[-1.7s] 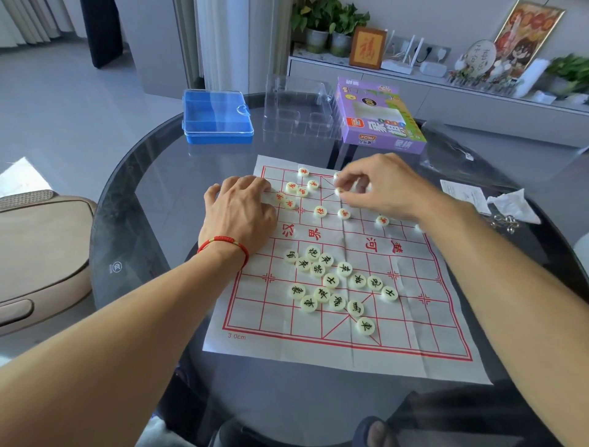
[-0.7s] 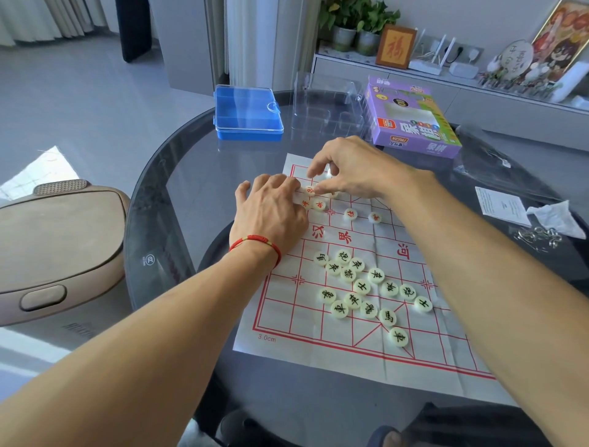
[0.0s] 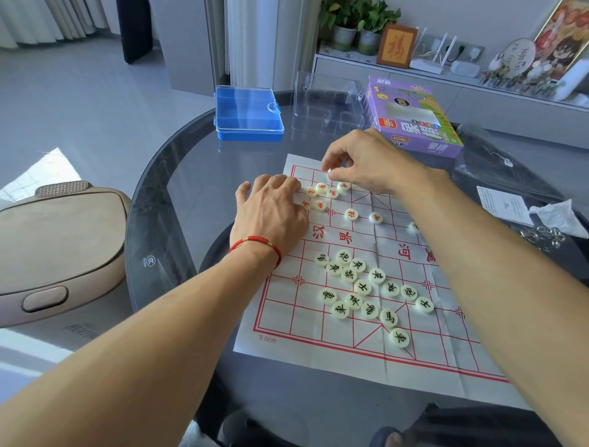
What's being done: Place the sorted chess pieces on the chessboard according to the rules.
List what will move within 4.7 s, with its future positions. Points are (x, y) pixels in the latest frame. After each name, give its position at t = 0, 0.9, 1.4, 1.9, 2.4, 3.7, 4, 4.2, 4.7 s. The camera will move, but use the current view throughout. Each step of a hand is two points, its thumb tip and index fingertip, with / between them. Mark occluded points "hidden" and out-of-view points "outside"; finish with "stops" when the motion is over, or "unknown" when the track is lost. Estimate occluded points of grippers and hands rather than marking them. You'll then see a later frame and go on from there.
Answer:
red-marked chariot chess piece: (309, 192) (298, 165) stops
red-marked horse chess piece: (333, 194) (333, 194) (333, 194) (333, 194) (330, 193) (315, 168) stops
red-marked chariot chess piece: (320, 205) (320, 205) (320, 205) (320, 205) (320, 205) (320, 205) (320, 205) (351, 192) (453, 195)
left hand: (298, 200)/(300, 184) (298, 200)/(300, 185) (299, 199)/(300, 184) (299, 199)/(299, 186) (300, 200)/(300, 184) (290, 196)/(298, 183) (282, 194)/(295, 183) (287, 194)/(295, 186) (288, 199)/(296, 190)
right hand: (330, 174)/(324, 170) (297, 161)/(298, 159) (299, 165)/(297, 159) (292, 164)/(300, 157) (330, 197)/(328, 191) (320, 190)/(323, 192) (315, 207)/(326, 201) (350, 196)/(356, 192) (453, 196)/(454, 201)

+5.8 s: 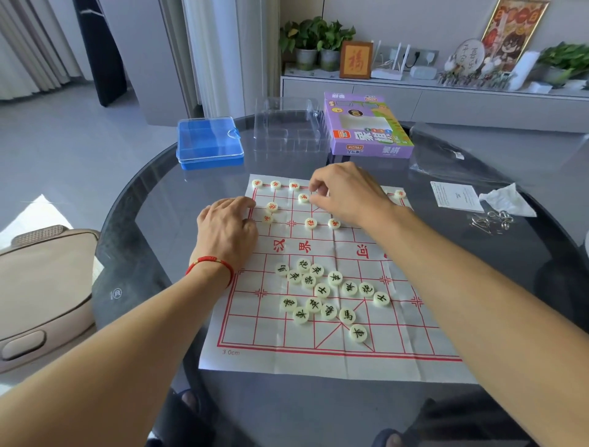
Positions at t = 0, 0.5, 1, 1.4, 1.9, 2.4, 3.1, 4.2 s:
red-marked advisor chess piece: (310, 222) (310, 222) (310, 222) (309, 225) (313, 182) (313, 187) hidden hidden
red-marked soldier chess piece: (304, 198) (304, 198) (304, 198) (304, 198) (304, 198) (304, 198) (304, 198) (292, 221)
right hand: (311, 194)/(312, 189) (269, 204)/(264, 190) (305, 202)/(303, 200) (300, 226)/(305, 219) (315, 183)/(302, 172) (317, 185)/(310, 175) (302, 192)/(296, 187) (287, 223)/(288, 209)

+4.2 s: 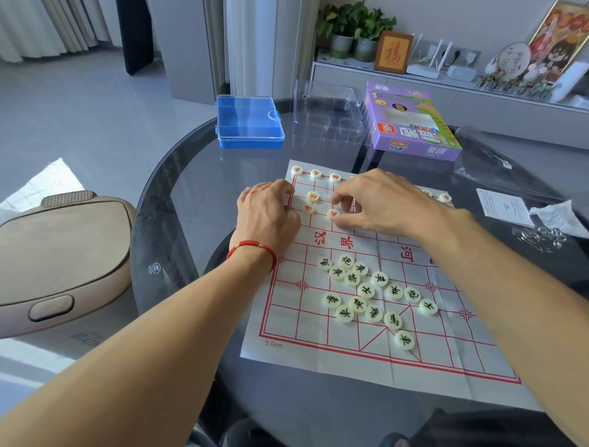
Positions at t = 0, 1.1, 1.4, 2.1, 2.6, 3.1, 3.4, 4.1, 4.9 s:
red-marked soldier chess piece: (308, 209) (291, 206) (293, 208) (292, 207) (292, 207) (295, 211) stops
black-marked advisor chess piece: (428, 307) (428, 307) (428, 307) (428, 307) (428, 307) (428, 307) (428, 307) (426, 359) (425, 361)
black-marked chariot chess piece: (405, 340) (405, 340) (405, 340) (405, 340) (405, 340) (405, 340) (405, 340) (405, 340) (395, 325)
left hand: (283, 206)/(293, 189) (260, 196)/(273, 181) (264, 192)/(275, 182) (295, 200)/(288, 192) (299, 203)/(293, 198) (289, 214)/(293, 196) (353, 278)/(369, 262) (409, 349)/(415, 321) (369, 318)/(393, 309)
right hand: (330, 215)/(331, 200) (289, 206)/(287, 203) (305, 190)/(297, 182) (310, 195)/(313, 183) (478, 272)/(467, 268) (473, 318)/(461, 281) (442, 311)/(440, 293) (420, 374)/(422, 350) (391, 334)/(413, 334)

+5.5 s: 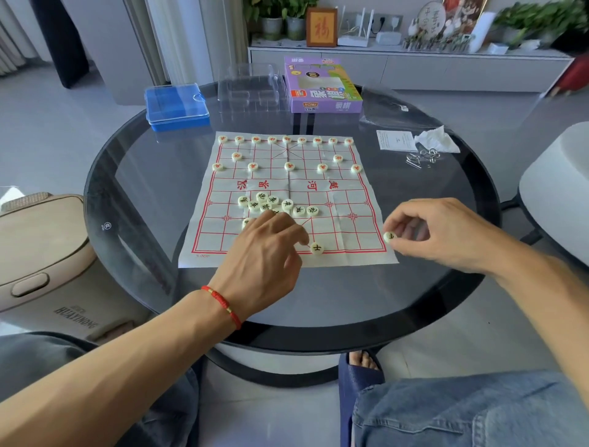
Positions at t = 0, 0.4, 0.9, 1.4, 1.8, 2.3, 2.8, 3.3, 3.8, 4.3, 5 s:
black-marked chariot chess piece: (389, 237) (386, 247) hidden hidden hidden (386, 248) stops
black-marked horse chess piece: (296, 228) (296, 228) (296, 228) (298, 225) (302, 231) (352, 236) (362, 247) stops
black-marked cannon chess piece: (313, 211) (313, 211) (313, 211) (313, 211) (313, 211) (313, 211) (313, 211) (312, 210) (353, 212) stops
black-marked soldier chess piece: (299, 211) (299, 211) (299, 211) (299, 211) (299, 211) (299, 211) (299, 211) (299, 211) (299, 211) (299, 211) (312, 202)
left hand: (287, 247)/(303, 242) (280, 252)/(294, 250) (249, 232)/(265, 232) (242, 229)/(255, 223) (244, 236)/(252, 226) (258, 239)/(269, 232) (269, 242)/(281, 236) (255, 233)/(267, 227) (251, 231)/(262, 226) (250, 228)/(260, 222) (246, 223)/(256, 217)
right hand: (387, 245)/(387, 237) (386, 253)/(384, 248) (333, 236)/(335, 230) (296, 227)/(295, 220) (299, 238)/(301, 226) (349, 246)/(350, 235) (359, 256)/(359, 243) (309, 212)/(309, 202) (350, 216)/(355, 212) (347, 220)/(352, 214) (310, 204)/(317, 201)

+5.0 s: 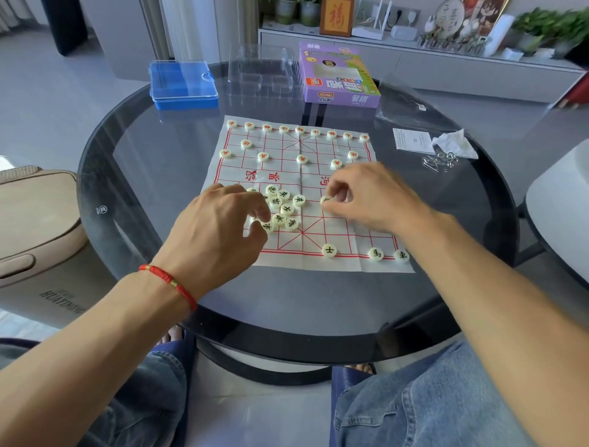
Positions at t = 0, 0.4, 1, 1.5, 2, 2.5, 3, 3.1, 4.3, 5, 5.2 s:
black-marked soldier chess piece: (326, 200) (381, 204) (383, 205) hidden hidden hidden hidden hidden hidden hidden hidden
black-marked soldier chess piece: (299, 200) (299, 200) (299, 200) (299, 200) (296, 199) (329, 201) (339, 208) (341, 208) (341, 201) hidden hidden
left hand: (256, 219)/(268, 213) (264, 223)/(275, 218) (263, 223)/(273, 219) (256, 221)/(266, 215) (257, 217)/(266, 211) (256, 216)/(267, 209) (257, 219)/(268, 212) (257, 219)/(268, 212) (255, 218)/(264, 211) (289, 209)/(290, 214) (297, 218)/(298, 212)
right hand: (324, 202)/(331, 199) (377, 195)/(399, 204) (383, 209)/(384, 203) (318, 199)/(323, 187) (302, 199)/(306, 191) (331, 197)/(328, 196) (335, 202)/(335, 200) (338, 198)/(335, 194) (339, 204)/(332, 190) (293, 223)/(302, 212) (299, 231)/(309, 217)

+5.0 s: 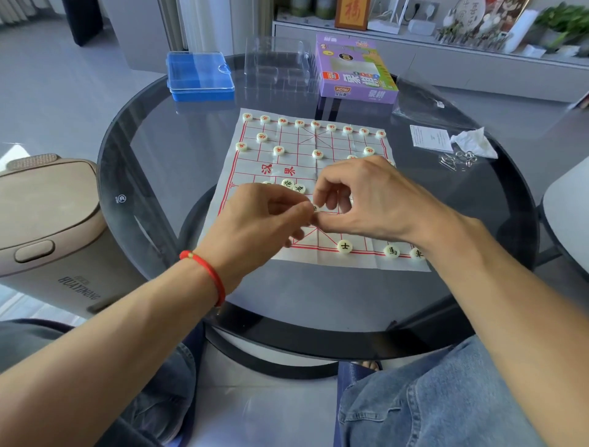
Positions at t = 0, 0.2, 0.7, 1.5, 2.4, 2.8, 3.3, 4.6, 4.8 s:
black-marked elephant chess piece: (312, 211) (320, 215) (354, 225) (367, 248) stops
black-marked soldier chess piece: hidden hidden hidden hidden (296, 213) (296, 216) (351, 183) hidden hidden
left hand: (307, 204)/(307, 208) (315, 213)/(316, 207) (355, 205)/(342, 191) (346, 247)/(349, 227) (273, 214)/(282, 196) (262, 225)/(266, 198) (258, 230)/(264, 208) (256, 230)/(260, 211) (253, 223)/(259, 206)
right hand: (310, 218)/(320, 207) (317, 226)/(327, 213) (349, 240)/(351, 220) (363, 257)/(362, 239) (338, 222)/(336, 213) (293, 221)/(287, 207) (349, 183)/(348, 178) (294, 189)/(298, 180) (299, 183)/(299, 176)

